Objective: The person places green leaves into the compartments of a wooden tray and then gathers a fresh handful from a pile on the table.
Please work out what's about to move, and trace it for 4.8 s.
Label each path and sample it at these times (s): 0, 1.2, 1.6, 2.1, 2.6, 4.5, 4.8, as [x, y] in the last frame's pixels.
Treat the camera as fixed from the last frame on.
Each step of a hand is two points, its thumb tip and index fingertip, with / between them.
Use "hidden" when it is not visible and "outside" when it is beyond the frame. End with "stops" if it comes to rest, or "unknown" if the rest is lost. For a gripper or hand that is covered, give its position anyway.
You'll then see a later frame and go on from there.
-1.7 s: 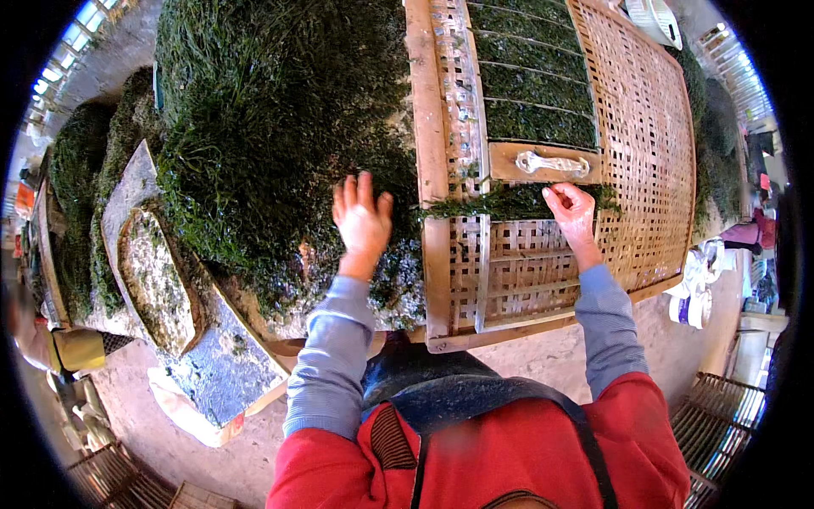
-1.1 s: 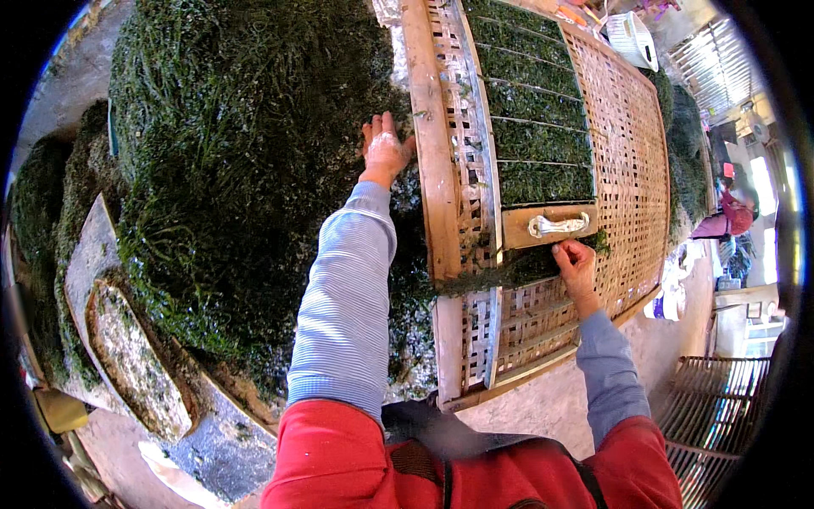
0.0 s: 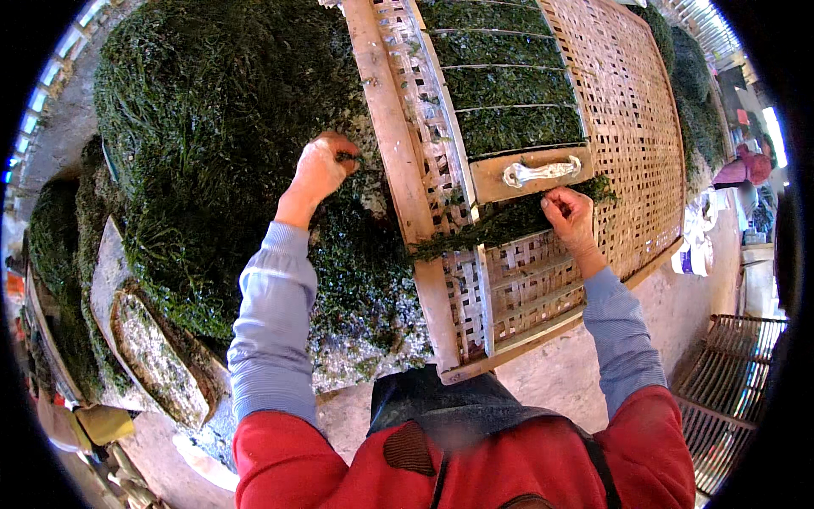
bunch of green leaves: [511, 220] [482, 200] [486, 193] [486, 189] [476, 194] [515, 193] [512, 195]
left hand: [353, 167]/[352, 151] [442, 195]/[437, 177] [322, 286]/[309, 271] [329, 265]/[327, 260] [324, 276]/[315, 263] [462, 213]/[467, 201] [473, 239]/[494, 219]
right hand: [545, 202]/[548, 206] [522, 192]/[521, 192] [524, 188]/[522, 184] [523, 185]/[523, 182] [515, 187]/[513, 184] [531, 225]/[521, 215] [514, 260]/[520, 259]

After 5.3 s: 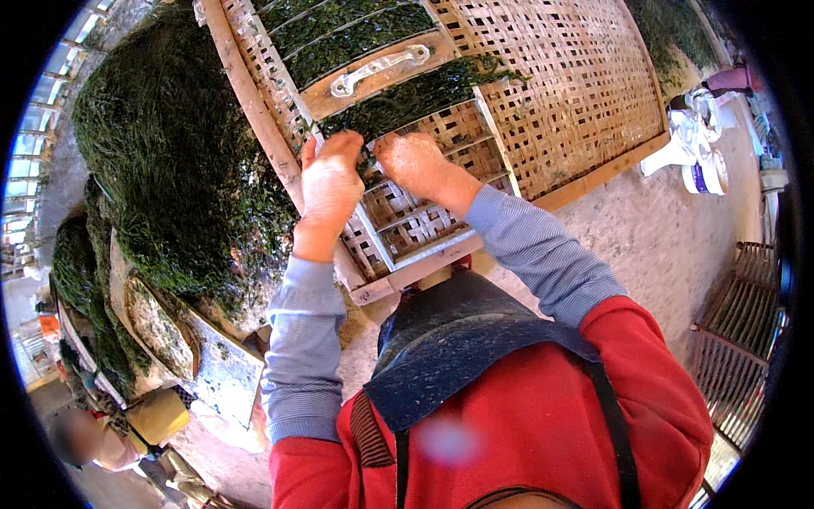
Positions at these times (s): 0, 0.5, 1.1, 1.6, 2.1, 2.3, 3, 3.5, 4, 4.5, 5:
bunch of green leaves: [397, 106] [379, 114] [403, 104] [403, 104] [396, 105] [399, 103] [385, 114] [378, 114] [397, 108] [401, 111] [389, 112]
left hand: [334, 161]/[355, 139] [315, 187]/[323, 175] [299, 254]/[270, 250] [345, 113]/[337, 101] [382, 128]/[394, 101] [391, 135]/[395, 99] [448, 121]/[448, 89] [404, 119]/[411, 90] [403, 136]/[378, 115] [296, 220]/[282, 207] [279, 167]/[274, 157]
right hand: [385, 159]/[384, 154] [400, 111]/[394, 105] [378, 167]/[365, 156] [479, 191]/[470, 181] [437, 131]/[432, 110] [449, 108]/[449, 95] [449, 69]/[446, 61] [468, 85]/[454, 79] [440, 105]/[449, 98] [429, 119]/[442, 92] [461, 85]/[463, 80]

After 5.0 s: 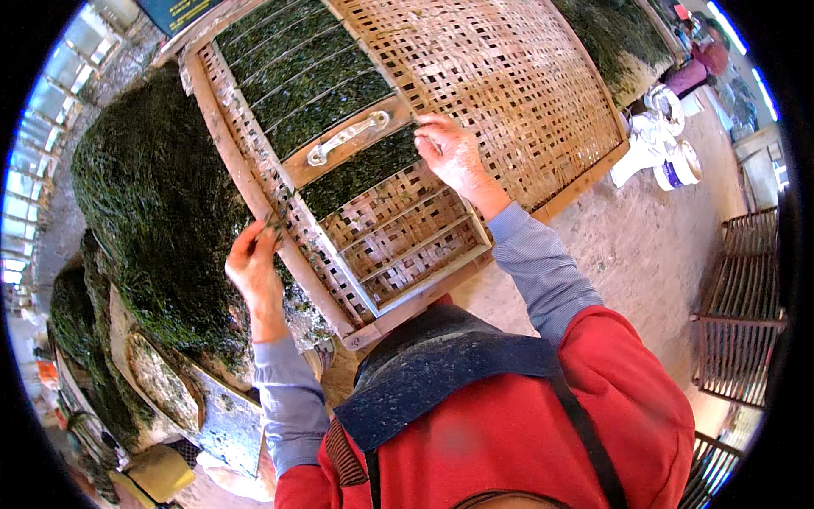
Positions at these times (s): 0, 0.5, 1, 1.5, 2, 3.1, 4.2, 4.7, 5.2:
wooden press block with metal handle: [347, 140] [347, 140] [347, 140] [347, 140] [347, 140] [361, 177] [344, 184] stops
bunch of long green leaves: hidden hidden hidden hidden hidden hidden [149, 305] [125, 306] [74, 304]
left hand: [269, 230]/[263, 222] [359, 187]/[368, 173] [380, 194]/[398, 167] [331, 182]/[331, 176] [329, 220]/[335, 203] [367, 201]/[326, 163] [237, 339]/[213, 329] [173, 340]/[172, 338] [33, 316]/[44, 269]
right hand: [420, 142]/[422, 136] [419, 170]/[415, 146] [428, 148]/[431, 132] [398, 168]/[395, 151] [399, 165]/[404, 161] [374, 177]/[350, 143] [160, 302]/[151, 298] [115, 287]/[102, 278] [51, 288]/[48, 280]

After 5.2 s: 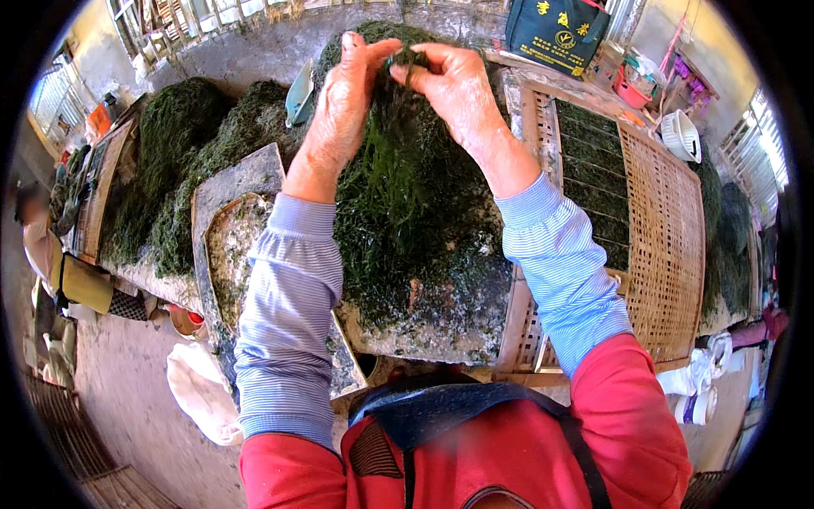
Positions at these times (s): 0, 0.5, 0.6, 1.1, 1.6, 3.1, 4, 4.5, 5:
bunch of long green leaves: [396, 121] [377, 214] [369, 205] [318, 156] [392, 136] [368, 241] [304, 142] [297, 164] [422, 265]
left hand: [348, 43]/[394, 52] [367, 186]/[374, 205] [347, 157]/[361, 179] [290, 44]/[313, 51] [323, 112]/[336, 111] [337, 194]/[344, 207] [271, 66]/[306, 60] [246, 100]/[277, 91] [402, 263]/[401, 250]
right hand: [391, 73]/[390, 65] [424, 206]/[425, 188] [395, 229]/[399, 207] [418, 211]/[420, 208] [415, 76]/[415, 62] [372, 221]/[377, 220] [354, 231]/[359, 224] [409, 298]/[402, 285] [459, 285]/[393, 279]

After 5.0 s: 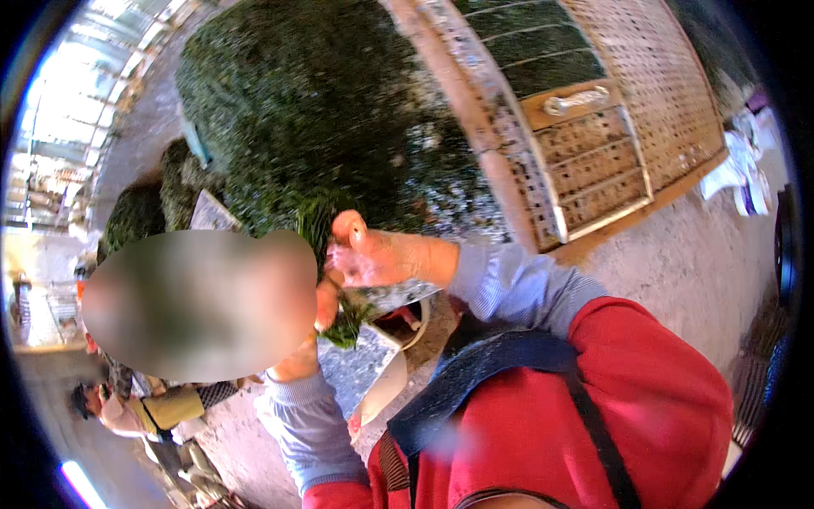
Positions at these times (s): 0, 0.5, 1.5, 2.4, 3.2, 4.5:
bunch of long green leaves: [318, 235] [631, 135] [565, 138] [563, 145] [559, 146] [586, 133]
left hand: [293, 251]/[301, 229] [610, 168]/[597, 156] [538, 151]/[523, 147] [432, 153]/[417, 126] [411, 149]/[407, 138] [518, 185]/[519, 150]
right hand: [355, 236]/[301, 269] [654, 90]/[650, 98] [588, 125]/[579, 127] [582, 123]/[582, 130] [581, 123]/[584, 132] [545, 135]/[546, 131]

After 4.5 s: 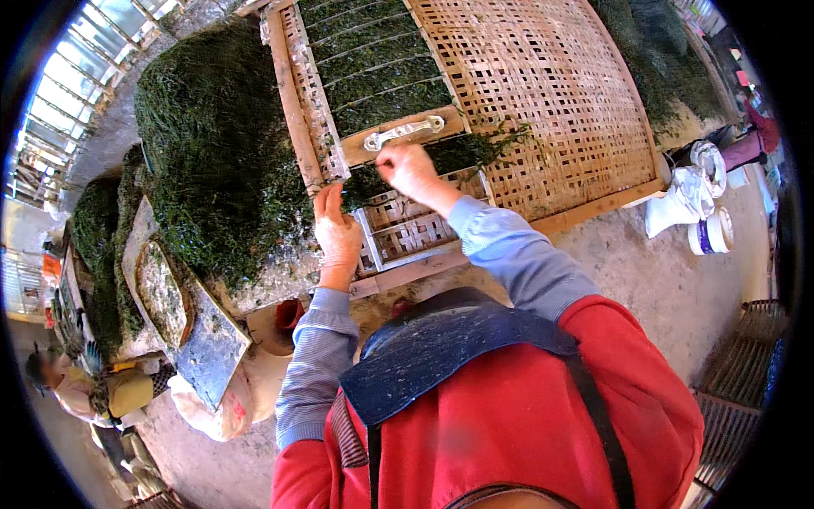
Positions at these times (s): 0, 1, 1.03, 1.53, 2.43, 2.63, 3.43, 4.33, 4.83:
bunch of long green leaves: [426, 165] [433, 161] [434, 160] [396, 174] [395, 175] [392, 174] [405, 176] [391, 176] [420, 163]
left hand: [340, 215]/[341, 184] [394, 177]/[397, 164] [397, 175]/[400, 156] [453, 187]/[458, 163] [442, 188]/[454, 162] [440, 186]/[452, 163] [285, 200]/[280, 192] [343, 210]/[337, 176] [375, 169]/[381, 161]
right hand: [380, 169]/[383, 165] [503, 170]/[497, 138] [502, 174]/[496, 136] [450, 147]/[445, 141] [489, 175]/[482, 147] [472, 170]/[451, 149] [427, 196]/[437, 157] [410, 196]/[406, 171] [375, 221]/[372, 201]

